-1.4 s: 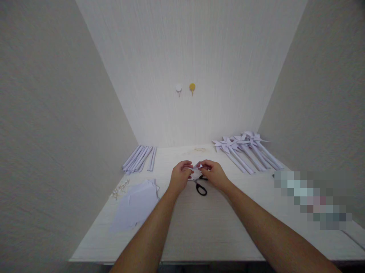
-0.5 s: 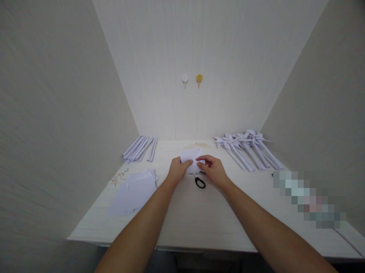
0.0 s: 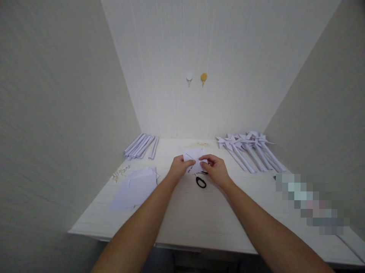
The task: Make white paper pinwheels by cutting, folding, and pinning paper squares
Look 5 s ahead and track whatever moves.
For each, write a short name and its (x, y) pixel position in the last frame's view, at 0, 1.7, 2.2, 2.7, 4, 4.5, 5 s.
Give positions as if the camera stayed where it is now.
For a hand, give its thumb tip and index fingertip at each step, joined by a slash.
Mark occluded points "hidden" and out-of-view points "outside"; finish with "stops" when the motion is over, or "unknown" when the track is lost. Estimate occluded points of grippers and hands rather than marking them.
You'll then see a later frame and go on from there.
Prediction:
white paper square with diagonal cuts: (194, 161) (130, 144) (129, 143) (129, 144) (212, 110) stops
left hand: (195, 157)/(194, 159) (125, 145)/(128, 144) (125, 144)/(131, 141) (125, 144)/(127, 142) (215, 104)/(212, 108) (215, 108)/(215, 111) (214, 109)/(215, 113)

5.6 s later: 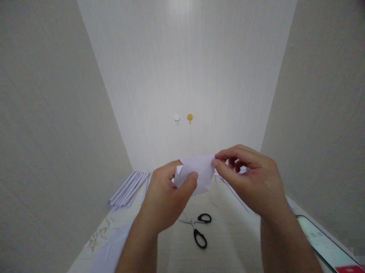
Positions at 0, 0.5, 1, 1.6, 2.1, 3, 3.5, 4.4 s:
white paper square with diagonal cuts: (196, 174) (197, 175) (196, 194) (191, 194) (193, 202) (193, 208) (194, 214) (192, 208)
left hand: (196, 173)/(198, 180) (197, 174)/(197, 181) (195, 174)/(200, 175) (191, 170)/(194, 174) (198, 172)/(199, 177) (199, 173)/(197, 179) (199, 172)/(198, 180) (192, 172)/(190, 170)
right hand: (216, 161)/(215, 162) (218, 161)/(217, 166) (207, 172)/(205, 177) (209, 174)/(203, 174) (209, 171)/(206, 170) (207, 172)/(206, 173) (206, 175)/(206, 175) (202, 172)/(202, 171)

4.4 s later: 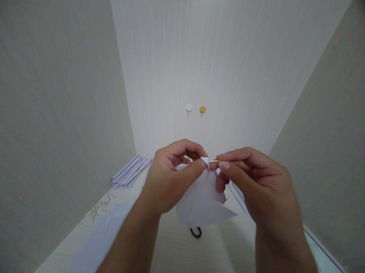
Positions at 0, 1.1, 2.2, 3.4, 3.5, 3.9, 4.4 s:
white paper square with diagonal cuts: (203, 196) (202, 189) (207, 183) (211, 192) (209, 189) (205, 180) (205, 175)
small wooden toothpick pin: (215, 161) (212, 154) (212, 153) (214, 158) (213, 158) (211, 158) (213, 155)
left hand: (207, 161)/(205, 159) (200, 156)/(207, 154) (203, 157)/(209, 156) (210, 159)/(214, 162) (208, 158)/(212, 161) (204, 156)/(208, 158) (208, 158)/(210, 158)
right hand: (219, 162)/(219, 161) (219, 159)/(215, 156) (217, 158)/(212, 155) (215, 161)/(215, 160) (215, 160)/(214, 158) (210, 163)/(209, 154) (211, 159)/(210, 155)

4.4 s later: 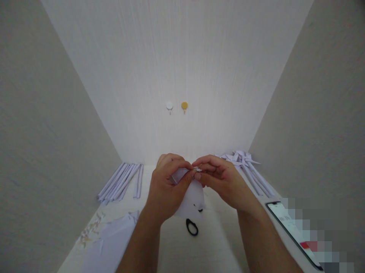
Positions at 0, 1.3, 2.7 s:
white paper square with diagonal cuts: (190, 193) (181, 172) (184, 192)
left hand: (192, 170)/(194, 171) (176, 164)/(173, 152) (186, 167)/(185, 167)
right hand: (194, 174)/(193, 167) (199, 166)/(198, 164) (200, 169)/(196, 170)

